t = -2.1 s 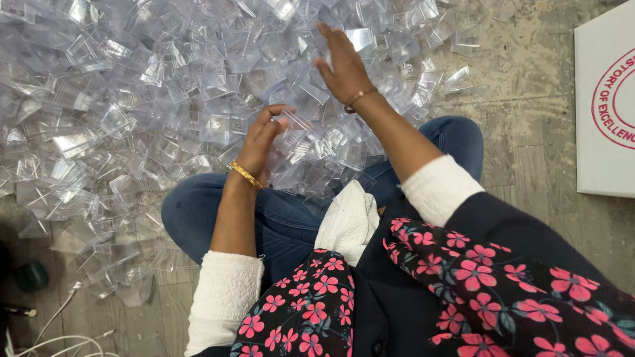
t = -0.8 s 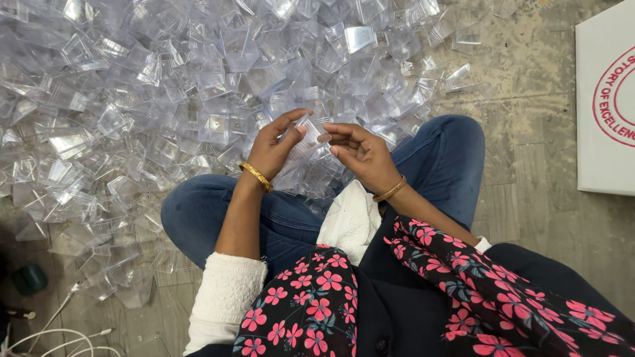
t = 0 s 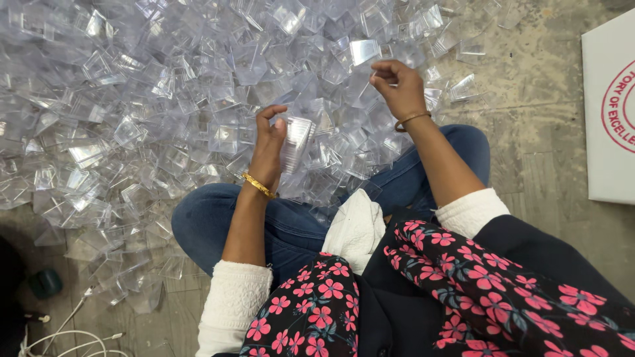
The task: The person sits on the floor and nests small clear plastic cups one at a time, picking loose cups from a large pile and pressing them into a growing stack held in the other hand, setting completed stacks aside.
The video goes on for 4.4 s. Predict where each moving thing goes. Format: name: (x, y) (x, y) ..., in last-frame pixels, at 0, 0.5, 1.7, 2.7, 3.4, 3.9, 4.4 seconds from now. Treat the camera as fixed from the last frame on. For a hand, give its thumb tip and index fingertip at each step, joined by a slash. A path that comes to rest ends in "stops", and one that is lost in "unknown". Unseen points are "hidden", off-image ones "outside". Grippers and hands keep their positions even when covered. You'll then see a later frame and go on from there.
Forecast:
stack of clear plastic cups: (295, 144) (298, 174) (249, 146) (304, 163) (307, 173) (310, 176) (309, 167)
clear plastic cup: (359, 89) (317, 123) hidden hidden hidden hidden hidden
left hand: (280, 120)/(285, 109) (298, 139)/(306, 125) (217, 123)/(223, 100) (306, 140)/(310, 125) (298, 132)/(304, 137) (314, 143)/(319, 133) (308, 139)/(312, 121)
right hand: (373, 79)/(375, 66) (340, 133)/(341, 115) (378, 108)/(374, 101) (383, 118)/(383, 113) (377, 127)/(373, 100) (369, 119)/(366, 89) (342, 98)/(354, 79)

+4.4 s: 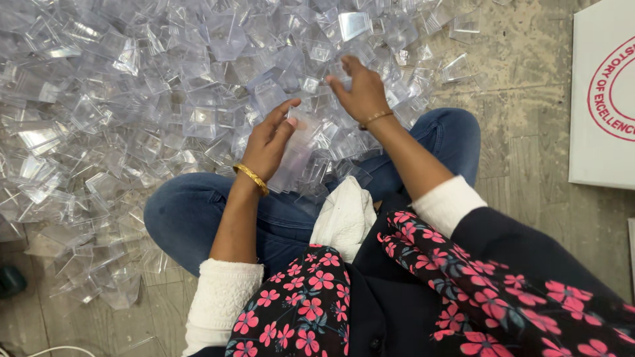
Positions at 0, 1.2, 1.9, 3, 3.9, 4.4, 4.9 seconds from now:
stack of clear plastic cups: (295, 152) (286, 146) (287, 141) (284, 129) (292, 127) (277, 112) (303, 160)
short stack of clear plastic cups: hidden hidden hidden hidden hidden (345, 121) (353, 107)
left hand: (293, 122)/(297, 102) (276, 114)/(273, 90) (259, 103)/(280, 89) (267, 105)/(257, 79) (287, 117)/(255, 91) (253, 96)/(250, 89) (310, 134)/(320, 104)
right hand: (329, 77)/(342, 56) (286, 70)/(287, 51) (321, 91)/(323, 78) (311, 143)/(312, 107) (314, 152)/(313, 110) (347, 133)/(361, 77) (361, 109)/(383, 83)

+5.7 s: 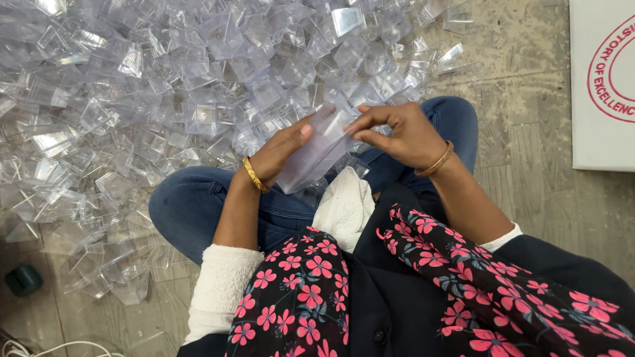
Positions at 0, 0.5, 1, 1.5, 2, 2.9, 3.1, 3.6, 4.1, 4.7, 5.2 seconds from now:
stack of clear plastic cups: (316, 151) (298, 132) (293, 111) (310, 154) (304, 158) (356, 151) (356, 154) (370, 151) (474, 130) (537, 96) (537, 96)
clear plastic cup: hidden hidden hidden hidden (435, 114) (446, 82) hidden hidden hidden hidden hidden
left hand: (310, 128)/(328, 112) (272, 103)/(298, 82) (253, 97)/(266, 67) (295, 112)/(325, 111) (281, 119)/(315, 113) (321, 106)/(357, 107) (341, 112)/(363, 117) (353, 109)/(369, 114) (365, 110)/(351, 94) (226, 115)/(207, 92) (296, 141)/(296, 115)
right hand: (359, 133)/(355, 130) (348, 147)/(353, 126) (293, 159)/(341, 74) (348, 114)/(332, 115) (463, 127)/(460, 120) (450, 84)/(456, 74) (464, 67)/(468, 65) (414, 101)/(410, 87) (477, 136)/(493, 118) (447, 117)/(452, 123) (355, 126)/(356, 120)

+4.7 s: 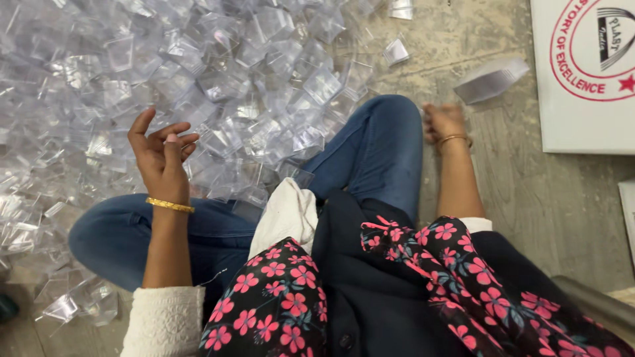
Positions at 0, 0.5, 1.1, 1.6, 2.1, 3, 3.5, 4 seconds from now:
stack of clear plastic cups: hidden hidden (229, 146) (227, 145) (179, 145) (248, 135) (218, 122) (232, 141)
left hand: (172, 132)/(150, 111) (247, 151)/(245, 124) (236, 145)/(227, 119) (231, 145)/(226, 111) (150, 137)/(156, 109) (253, 151)/(234, 106) (202, 112)/(192, 94) (232, 122)/(225, 106)
right hand: (422, 103)/(429, 109) (305, 130)/(305, 124) (295, 123)/(290, 111) (278, 156)/(276, 146) (243, 147)/(241, 136) (274, 112)/(264, 105) (283, 104)/(279, 99) (306, 74)/(303, 67)

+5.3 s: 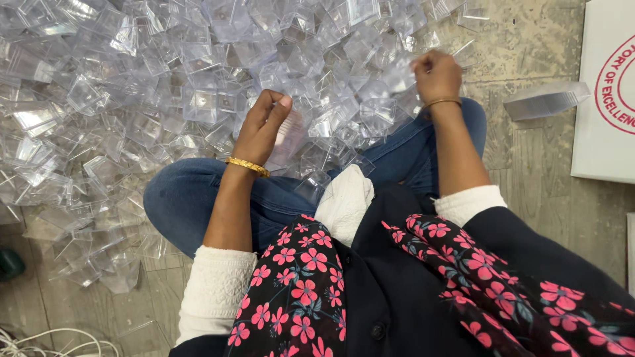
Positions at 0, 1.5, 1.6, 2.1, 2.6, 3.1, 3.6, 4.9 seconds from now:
stack of clear plastic cups: (287, 135) (276, 132) (249, 116) (254, 114) (285, 134) (279, 126) (289, 132) (279, 120)
left hand: (288, 101)/(289, 107) (261, 90)/(279, 93) (209, 73)/(236, 76) (219, 73)/(245, 77) (288, 95)/(288, 85) (265, 78)/(280, 80) (286, 88)/(290, 86) (250, 75)/(279, 68)
right hand: (415, 63)/(416, 61) (319, 95)/(314, 78) (294, 90)/(303, 60) (352, 64)/(372, 29) (337, 90)/(333, 49) (320, 116)/(321, 109) (331, 106)/(344, 93) (336, 2)/outside

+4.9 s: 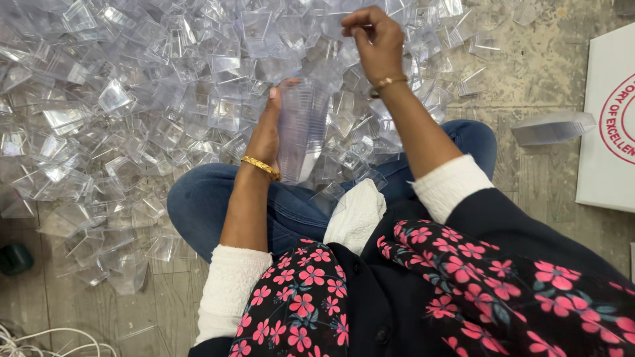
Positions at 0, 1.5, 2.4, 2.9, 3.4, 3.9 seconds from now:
stack of clear plastic cups: (301, 132) (274, 115) (299, 134) (460, 88) (520, 156) (545, 157)
left hand: (272, 88)/(298, 83) (220, 86)/(250, 64) (266, 90)/(296, 73) (268, 89)/(278, 80) (257, 90)/(269, 83) (264, 92)/(275, 88)
right hand: (354, 26)/(347, 19) (297, 167)/(310, 112) (307, 158)/(334, 73) (444, 108)/(476, 24) (503, 147)/(503, 141) (437, 95)/(439, 84)

